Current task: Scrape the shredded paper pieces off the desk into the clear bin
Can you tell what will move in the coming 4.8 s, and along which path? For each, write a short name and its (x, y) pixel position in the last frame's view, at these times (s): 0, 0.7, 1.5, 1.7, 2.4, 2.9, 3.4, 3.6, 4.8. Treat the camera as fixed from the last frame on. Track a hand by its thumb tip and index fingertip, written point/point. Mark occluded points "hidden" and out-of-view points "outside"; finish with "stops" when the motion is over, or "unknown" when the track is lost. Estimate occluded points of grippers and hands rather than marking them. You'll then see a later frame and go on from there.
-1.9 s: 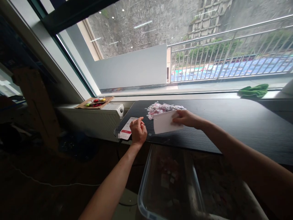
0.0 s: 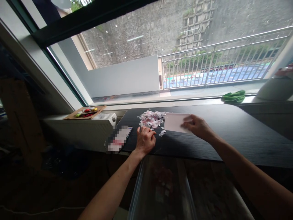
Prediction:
white plastic scraper: (177, 123) (180, 128) (175, 124) (167, 125) (172, 122) (182, 136) (198, 131) (205, 128) (208, 141)
small bunch of paper scraps: (163, 132) (163, 132) (163, 132) (163, 132) (163, 132) (181, 146) stops
left hand: (153, 135)/(157, 135) (159, 140)/(161, 140) (153, 137)/(157, 134) (149, 134)/(153, 131) (148, 135)/(151, 129) stops
right hand: (182, 124)/(183, 122) (186, 129)/(185, 127) (179, 125)/(180, 122) (170, 126)/(171, 123) (177, 123)/(180, 121) (190, 134)/(190, 132) unknown

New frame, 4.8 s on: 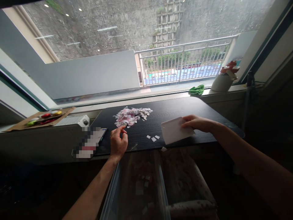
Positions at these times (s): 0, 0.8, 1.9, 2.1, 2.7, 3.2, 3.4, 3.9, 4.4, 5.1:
white plastic scraper: (177, 130) (172, 125) (159, 122) (156, 123) (158, 130) (169, 129) (171, 131) (167, 114) (157, 112) (149, 112)
small bunch of paper scraps: (154, 139) (162, 142) (148, 137) (148, 137) (153, 145) (162, 145) hidden hidden hidden hidden
left hand: (123, 133)/(126, 128) (124, 133)/(126, 128) (124, 133)/(126, 128) (123, 133)/(126, 128) (123, 133)/(126, 128) (132, 136)/(135, 133) (135, 137)/(137, 136) stops
right hand: (180, 129)/(178, 126) (176, 125)/(175, 122) (163, 123)/(164, 119) (160, 124)/(160, 120) (164, 128)/(162, 124) (174, 128)/(173, 125) (175, 130)/(174, 128) (171, 115)/(172, 113) (160, 112)/(161, 111) (153, 113)/(154, 112)

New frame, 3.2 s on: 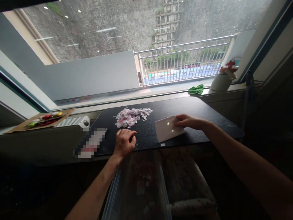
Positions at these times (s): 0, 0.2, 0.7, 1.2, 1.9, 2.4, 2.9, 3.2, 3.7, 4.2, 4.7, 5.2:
white plastic scraper: (169, 128) (171, 131) (167, 114) (157, 112) (150, 113) (144, 114) (153, 116) (159, 117) (165, 116) (160, 121) (158, 121) (151, 121)
left hand: (133, 136)/(136, 133) (135, 137)/(138, 136) (135, 137)/(137, 136) (135, 137)/(137, 136) (134, 137)/(137, 135) (134, 137)/(137, 135) (132, 137)/(136, 135) (136, 136)/(139, 133) (143, 132)/(146, 128) (139, 133)/(143, 133) (130, 134)/(133, 133) (128, 136)/(132, 134)
right hand: (174, 128)/(173, 125) (175, 129)/(174, 127) (171, 115)/(172, 112) (160, 112)/(161, 111) (153, 113)/(154, 112) (149, 114)/(149, 113) (159, 115)/(157, 115) (164, 117)/(163, 117) (168, 117)/(169, 117) (163, 120)/(164, 121) (161, 122)/(162, 121) (155, 121)/(154, 122)

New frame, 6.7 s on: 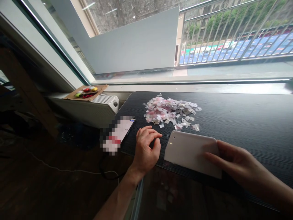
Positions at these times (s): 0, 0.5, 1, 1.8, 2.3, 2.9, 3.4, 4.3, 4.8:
white plastic scraper: (193, 153) (198, 158) (203, 163) (214, 131) (209, 127) (198, 141) (185, 142) (194, 159) (208, 145)
left hand: (156, 138)/(163, 138) (156, 138)/(162, 137) (156, 138)/(162, 138) (155, 138)/(162, 137) (156, 138)/(162, 137) (155, 137)/(161, 137) (143, 151)/(150, 149) (144, 159)/(151, 153) (144, 159)/(151, 153)

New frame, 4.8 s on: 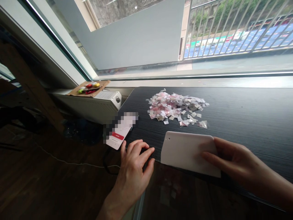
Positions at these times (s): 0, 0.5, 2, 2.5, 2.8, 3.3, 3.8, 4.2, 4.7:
white plastic scraper: (218, 143) (234, 129) (229, 127) (213, 149) (208, 142) (202, 149) (209, 162) (233, 134) (236, 130)
small bunch of paper scraps: hidden (185, 122) (187, 128) stops
left hand: (148, 156)/(155, 150) (151, 156)/(158, 153) (157, 158)/(164, 152) (158, 158)/(166, 153) (158, 158)/(166, 152) (158, 159)/(166, 153) (153, 158)/(166, 153) stops

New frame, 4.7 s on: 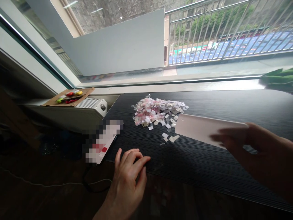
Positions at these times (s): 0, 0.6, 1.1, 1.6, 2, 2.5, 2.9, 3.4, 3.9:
white plastic scraper: (209, 131) (203, 139) (194, 147) (187, 130) (189, 139) (234, 148) (239, 151) (253, 164) (270, 176)
small bunch of paper scraps: (170, 137) (169, 144) (164, 149) (167, 150) (173, 152) (214, 168) (226, 180) (233, 189) (235, 194)
right hand: (224, 139)/(219, 135) (214, 141)/(211, 139) (207, 151)/(204, 150) (198, 131)/(195, 129) (199, 138)/(195, 136) (249, 146)/(242, 145) (256, 147)/(250, 145) (274, 163)/(262, 159) outside/(279, 166)

